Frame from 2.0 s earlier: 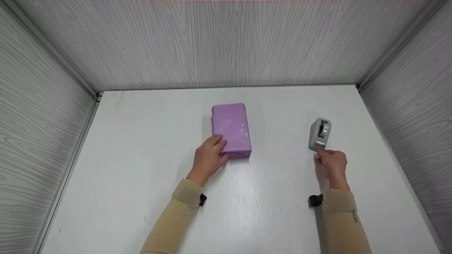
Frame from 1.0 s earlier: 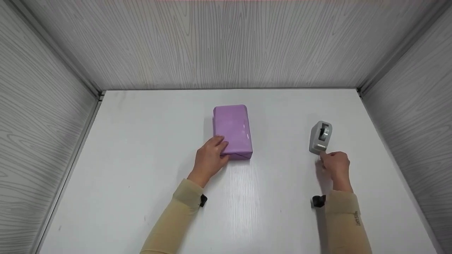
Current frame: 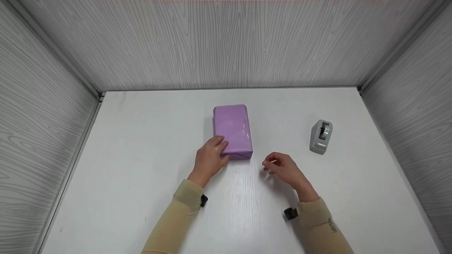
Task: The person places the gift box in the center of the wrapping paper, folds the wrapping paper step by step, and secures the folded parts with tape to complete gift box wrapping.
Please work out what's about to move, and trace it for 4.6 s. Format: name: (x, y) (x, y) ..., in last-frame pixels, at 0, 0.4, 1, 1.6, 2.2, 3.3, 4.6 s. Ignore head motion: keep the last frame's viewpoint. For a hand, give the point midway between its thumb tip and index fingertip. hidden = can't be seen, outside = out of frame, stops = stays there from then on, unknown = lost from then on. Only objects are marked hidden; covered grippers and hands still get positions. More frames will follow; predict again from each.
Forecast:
piece of clear tape: (263, 164) (245, 166) (234, 158) stops
right hand: (261, 160) (243, 161) (230, 155) (230, 155) (231, 153) (231, 158) (232, 158)

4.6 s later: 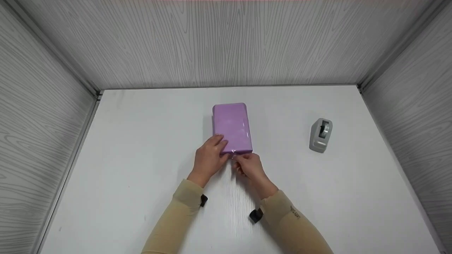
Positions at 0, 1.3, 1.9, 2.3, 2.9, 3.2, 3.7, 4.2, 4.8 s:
gift box in purple wrapping paper: (232, 130) (232, 130) (232, 131) (231, 131) (234, 131) (235, 133) (238, 144) stops
left hand: (225, 144) (224, 144) (222, 140) (214, 133) (216, 138) (217, 141) (218, 149) (219, 143) (218, 142)
right hand: (231, 157) (231, 157) (254, 143) (248, 132) (248, 136) (249, 141) (251, 148) (251, 144) (249, 141)

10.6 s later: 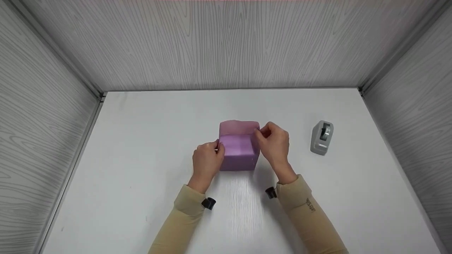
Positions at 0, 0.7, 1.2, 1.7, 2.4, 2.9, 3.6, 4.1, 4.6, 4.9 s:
right hand: (256, 128) (254, 125) (258, 147) (258, 143) (258, 126) (259, 138) (256, 144) (254, 143) (251, 145) (244, 146)

